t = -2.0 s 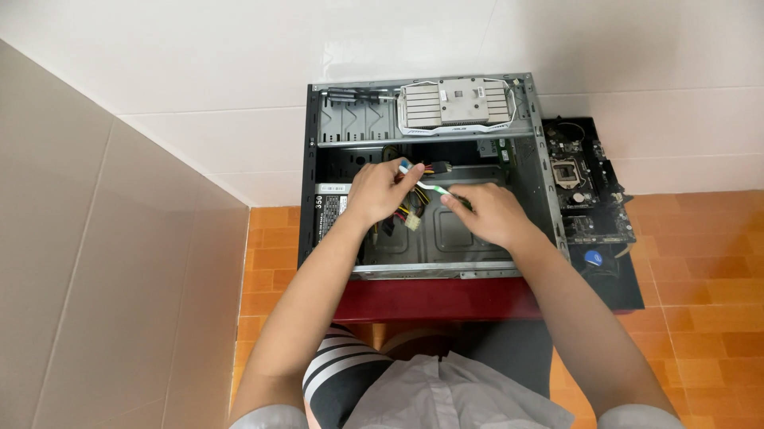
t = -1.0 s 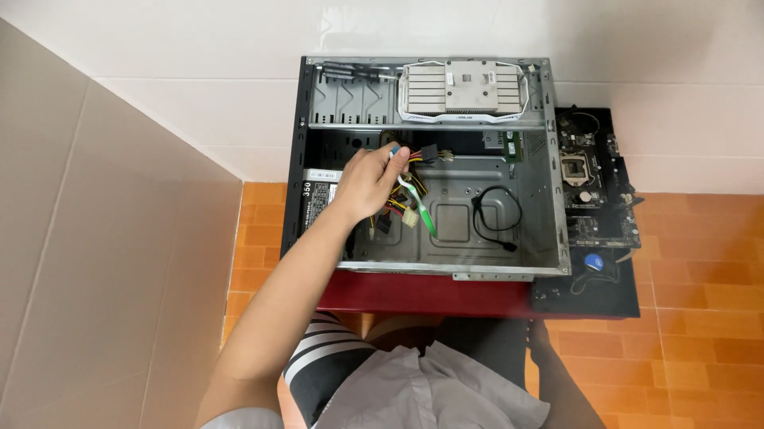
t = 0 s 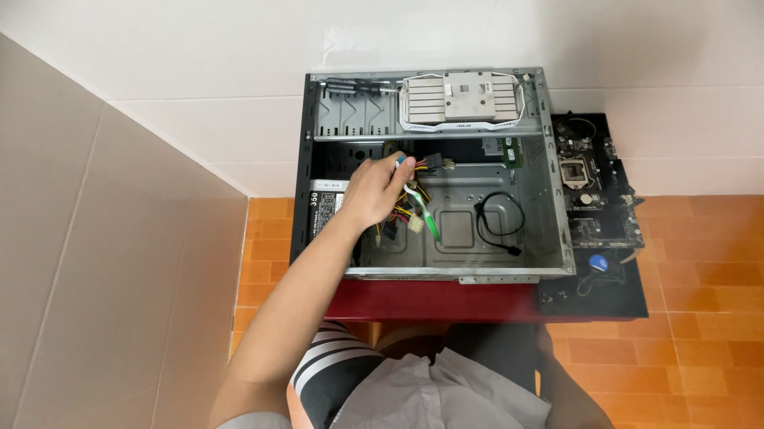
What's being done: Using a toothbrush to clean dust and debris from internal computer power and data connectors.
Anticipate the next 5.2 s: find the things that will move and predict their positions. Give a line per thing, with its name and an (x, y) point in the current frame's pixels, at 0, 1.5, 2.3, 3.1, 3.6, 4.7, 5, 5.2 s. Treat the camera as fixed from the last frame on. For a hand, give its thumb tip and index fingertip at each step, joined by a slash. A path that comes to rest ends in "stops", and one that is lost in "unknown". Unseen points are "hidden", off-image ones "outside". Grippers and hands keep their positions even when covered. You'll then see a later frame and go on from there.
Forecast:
green and white toothbrush: (418, 197) (428, 185) (446, 154) (451, 162) (447, 167) (450, 162) stops
multicolored power cable bundle with connectors: (406, 199) (412, 197) (425, 194) (422, 201) (413, 206) (407, 188) stops
left hand: (411, 160)/(405, 184) (413, 166)/(415, 169) (433, 214)/(430, 155) (431, 184)/(425, 179) (433, 191)/(424, 175) (406, 163)/(415, 160) (400, 165)/(411, 152) (401, 157)/(409, 151)
right hand: (541, 314)/(526, 330) (442, 199)/(441, 192) (446, 176)/(449, 164) (439, 187)/(444, 167) (434, 195)/(436, 164) (456, 167)/(457, 191) stops

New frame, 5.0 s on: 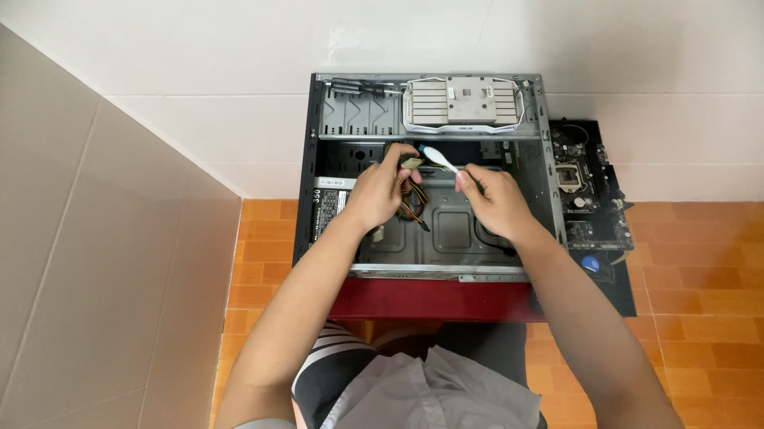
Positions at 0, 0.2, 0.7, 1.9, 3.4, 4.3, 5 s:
left hand: (405, 171)/(417, 158) (406, 163)/(414, 157) (415, 169)/(411, 167) (414, 170)/(411, 173) stops

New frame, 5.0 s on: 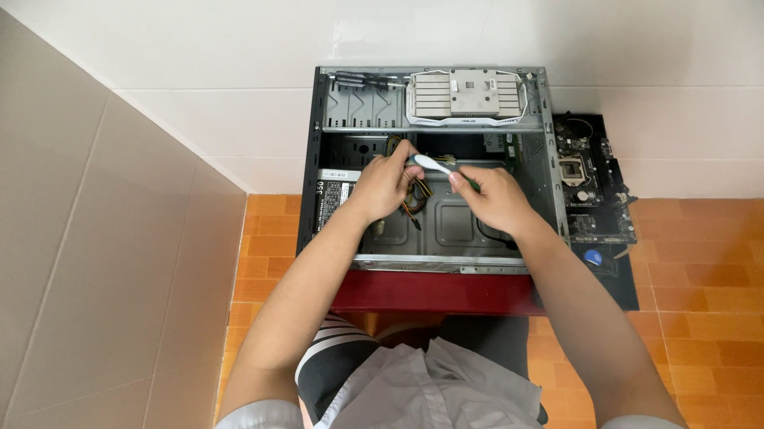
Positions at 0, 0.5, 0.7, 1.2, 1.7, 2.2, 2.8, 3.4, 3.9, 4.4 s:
right hand: (455, 176)/(458, 197) (458, 172)/(463, 195) (457, 174)/(462, 197) (457, 173)/(465, 196) (460, 172)/(467, 195) (458, 172)/(466, 194) (455, 175)/(462, 198) (457, 171)/(462, 192) (453, 175)/(462, 196) (447, 182)/(449, 182)

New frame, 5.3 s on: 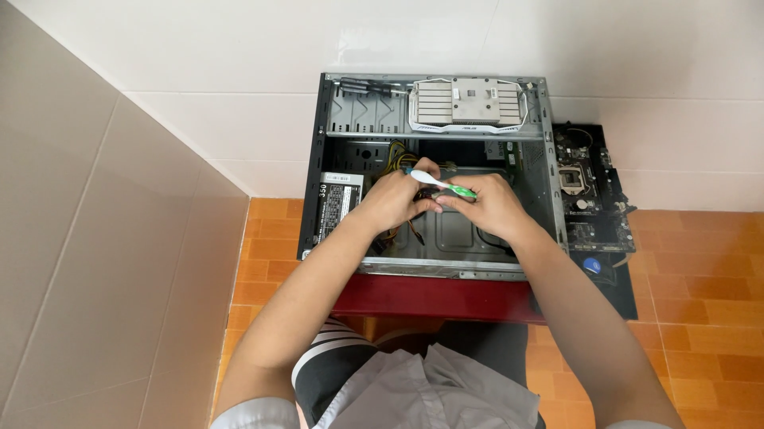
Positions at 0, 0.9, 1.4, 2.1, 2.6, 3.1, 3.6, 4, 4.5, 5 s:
green and white toothbrush: (443, 185) (450, 185) (453, 185) (454, 171) (465, 160) (459, 166) stops
multicolored power cable bundle with connectors: (411, 212) (414, 213) (416, 215) (419, 210) (415, 198) (411, 192) stops
left hand: (440, 209)/(433, 175) (434, 194)/(429, 187) (437, 208)/(432, 199) (440, 205)/(437, 199) (426, 181)/(417, 192) (412, 163)/(409, 173) (414, 163)/(414, 168) stops
right hand: (445, 200)/(440, 190) (447, 192)/(446, 187) (443, 201)/(443, 191) (452, 187)/(454, 183) (458, 179)/(460, 176) (468, 173)/(463, 188) (465, 174)/(461, 194) stops

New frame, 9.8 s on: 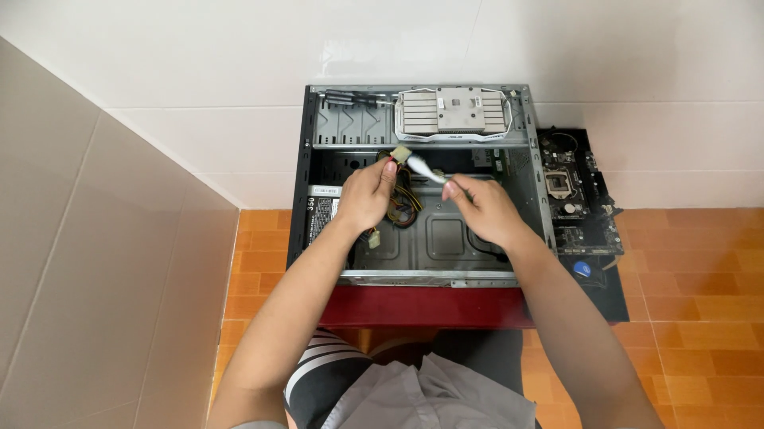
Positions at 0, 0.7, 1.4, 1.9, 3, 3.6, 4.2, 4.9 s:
green and white toothbrush: (441, 180) (445, 177) (454, 173) (463, 169) (442, 177) stops
left hand: (390, 164)/(396, 187) (395, 167)/(397, 180) (425, 187)/(441, 175) (431, 202)/(433, 178) (408, 178)/(404, 164) (407, 177)/(399, 174) stops
right hand: (449, 186)/(452, 206) (451, 182)/(448, 200) (436, 186)/(447, 215) (436, 196)/(438, 187) (443, 184)/(450, 203) (451, 181)/(466, 208) stops

